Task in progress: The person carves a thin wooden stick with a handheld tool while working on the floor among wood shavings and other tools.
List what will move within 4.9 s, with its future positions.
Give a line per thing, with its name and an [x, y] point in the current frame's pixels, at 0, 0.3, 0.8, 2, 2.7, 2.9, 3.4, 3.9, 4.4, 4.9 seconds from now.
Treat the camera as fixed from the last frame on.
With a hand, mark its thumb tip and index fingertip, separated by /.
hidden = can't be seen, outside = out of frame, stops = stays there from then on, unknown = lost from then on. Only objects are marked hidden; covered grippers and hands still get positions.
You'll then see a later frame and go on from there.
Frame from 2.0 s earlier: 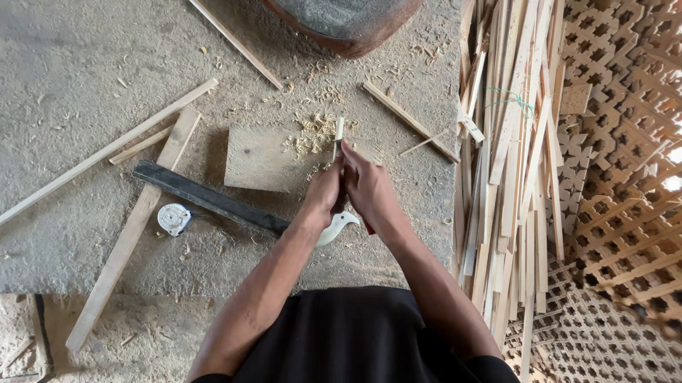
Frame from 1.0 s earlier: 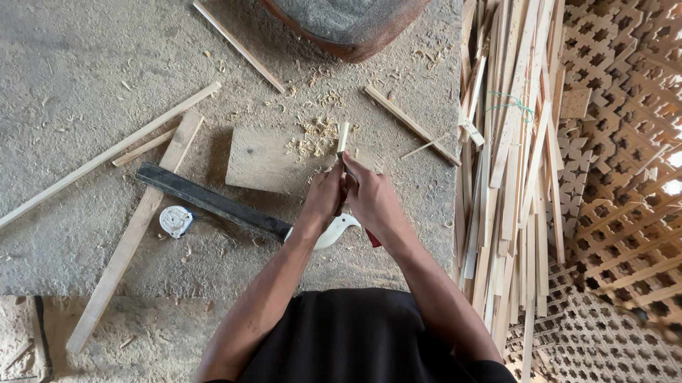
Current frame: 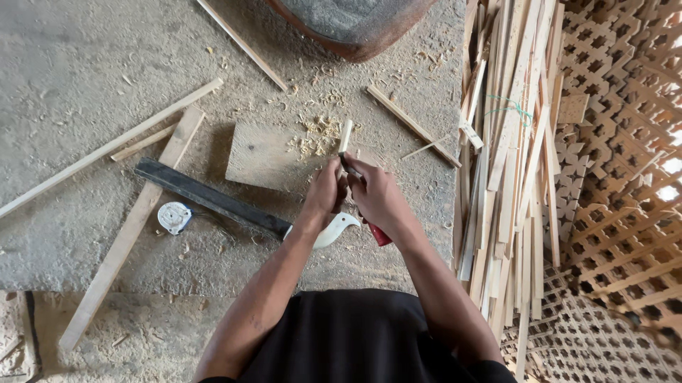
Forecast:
red-handled chisel: [364, 204] [359, 201] [358, 196] [358, 207] [357, 200] [357, 196] [358, 204] [350, 209] [351, 201] [358, 189]
right hand: [350, 180]/[342, 160] [348, 178]/[342, 156] [349, 171]/[344, 150] [343, 184]/[337, 157] [349, 175]/[343, 150] [347, 173]/[344, 147] [347, 176]/[345, 157] [340, 182]/[337, 156] [342, 173]/[342, 147] [350, 161]/[347, 140]

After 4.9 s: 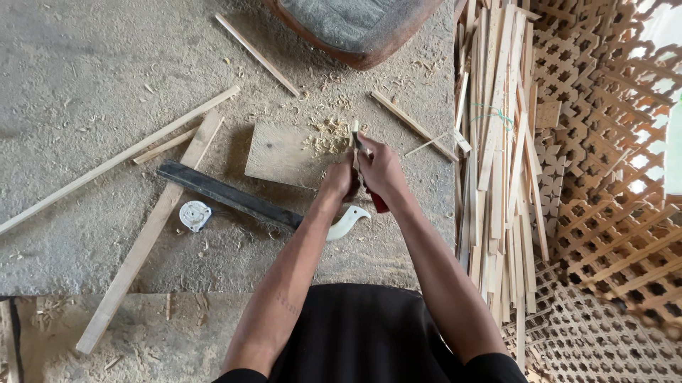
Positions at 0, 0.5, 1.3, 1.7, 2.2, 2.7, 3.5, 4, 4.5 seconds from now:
red-handled chisel: [369, 179] [364, 189] [363, 167] [367, 191] [358, 186] [356, 178] [362, 186] [362, 176] [363, 164]
left hand: [349, 150]/[354, 180] [357, 148]/[352, 176] [349, 148]/[334, 170] [353, 149]/[341, 177] [352, 152]/[345, 182] [349, 147]/[355, 180] [355, 154]/[348, 183] [353, 155]/[355, 193] [349, 155]/[341, 175]
right hand: [361, 152]/[358, 135] [355, 168]/[350, 148] [352, 147]/[349, 127] [354, 168]/[350, 148] [350, 163]/[348, 142] [348, 156]/[345, 135] [352, 164]/[351, 144] [353, 153]/[352, 133] [357, 144]/[358, 125]

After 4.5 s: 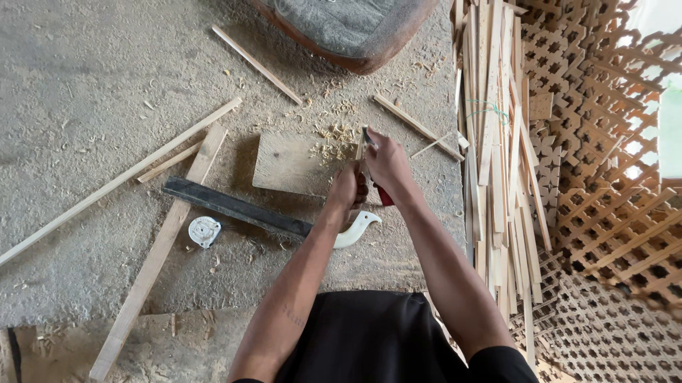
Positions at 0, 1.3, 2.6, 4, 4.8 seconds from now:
red-handled chisel: [375, 170] [380, 195] stops
left hand: [361, 162]/[355, 183] [366, 161]/[360, 190] [364, 164]/[366, 198] stops
right hand: [368, 151]/[367, 131] [372, 170]/[367, 154] [372, 172]/[365, 156] [369, 170]/[361, 152] [366, 171]/[359, 149]

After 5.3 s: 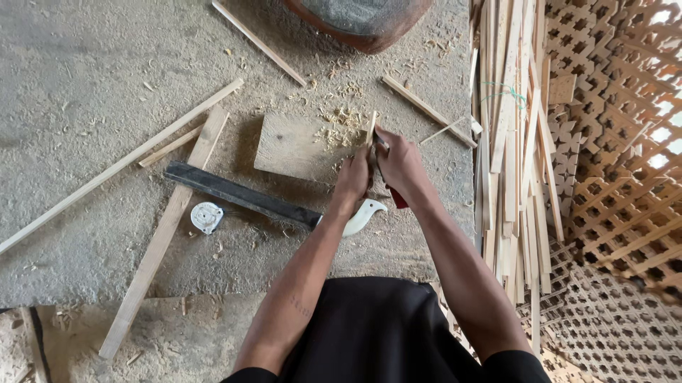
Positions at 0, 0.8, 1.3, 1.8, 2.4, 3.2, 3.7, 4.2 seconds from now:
thin pale wooden stick: [369, 143] [360, 173] [368, 193] [382, 190] [374, 184] [369, 183] [374, 182] [376, 180]
red-handled chisel: [389, 173] [421, 227] [425, 230] [434, 243] [425, 244] [399, 198] [404, 192] [403, 194]
left hand: [369, 145]/[374, 171] [361, 215]/[353, 177] [366, 227]/[364, 205] [385, 210]/[388, 195] [380, 195]/[386, 175] [379, 175]/[370, 174] [381, 171]/[373, 175] [379, 168]/[375, 175]
right hand: [375, 152]/[371, 131] [409, 231]/[422, 199] [415, 232]/[438, 201] [428, 227]/[427, 198] [417, 229]/[412, 203] [390, 184]/[384, 167] [394, 174]/[386, 160] [394, 176]/[386, 162]

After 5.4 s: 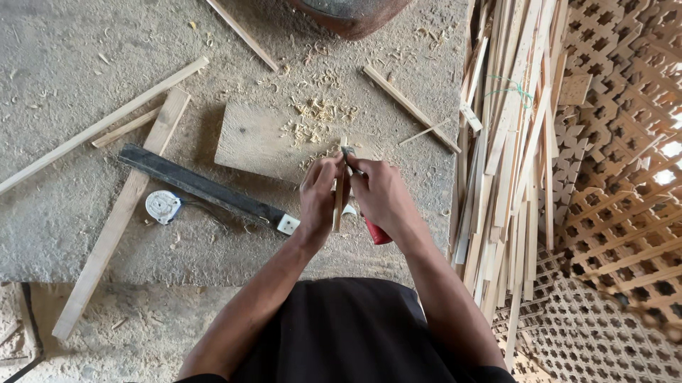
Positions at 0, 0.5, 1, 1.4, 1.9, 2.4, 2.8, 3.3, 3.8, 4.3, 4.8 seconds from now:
thin pale wooden stick: [340, 184] [342, 187] [346, 192] [341, 186] [335, 188] [336, 185] [322, 188] [310, 156] [328, 142] [346, 124] [341, 124]
red-handled chisel: [364, 200] [362, 200] [361, 194] [365, 190] [364, 197] [359, 183] [369, 199] [379, 227] [376, 229] [375, 226] [373, 208]
left hand: [351, 174]/[344, 175] [351, 176]/[344, 181] [364, 176]/[352, 186] [354, 180]/[341, 185] [344, 170]/[337, 178] [349, 167]/[341, 167] [337, 178]/[326, 155] [321, 167]/[304, 160] [340, 185]/[340, 127] [334, 175]/[346, 137] [336, 157]/[328, 142]
right hand: [355, 184]/[342, 168] [353, 184]/[344, 168] [351, 180]/[343, 161] [358, 178]/[351, 157] [355, 182]/[344, 166] [350, 165]/[341, 149] [358, 185]/[360, 163] [367, 225]/[377, 194] [364, 225]/[374, 193] [362, 224]/[375, 190] [363, 203]/[370, 170]

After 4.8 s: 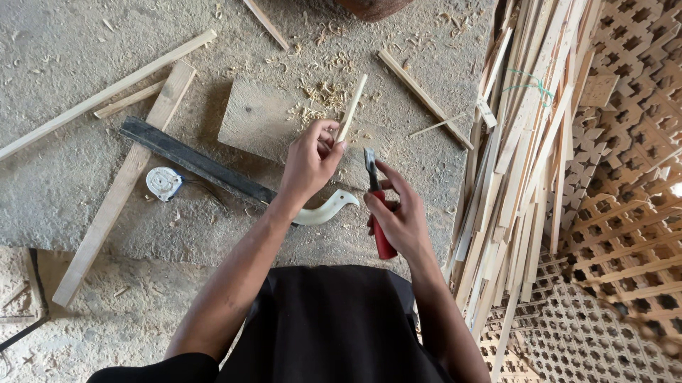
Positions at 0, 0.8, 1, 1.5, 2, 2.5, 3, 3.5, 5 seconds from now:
thin pale wooden stick: [351, 112] [346, 130] [345, 129] [343, 127] [344, 127] [344, 128] [347, 124] [347, 128] [339, 122]
red-handled chisel: [377, 202] [367, 191] [366, 192] [362, 195] [361, 188] [359, 195] [363, 181] [365, 192] [354, 182]
left hand: [343, 145]/[336, 129] [354, 172]/[348, 162] [349, 159]/[350, 156] [349, 150]/[350, 157] [352, 141]/[350, 161] [346, 147]/[343, 163] [351, 144]/[354, 168] [351, 142]/[336, 169] [333, 123]/[322, 154]
right hand: [367, 196]/[378, 163] [357, 185]/[355, 152] [359, 185]/[358, 156] [353, 183]/[354, 161] [350, 174]/[350, 151] [352, 184]/[350, 162] [354, 173]/[351, 147] [353, 182]/[346, 160] [341, 169]/[338, 145]

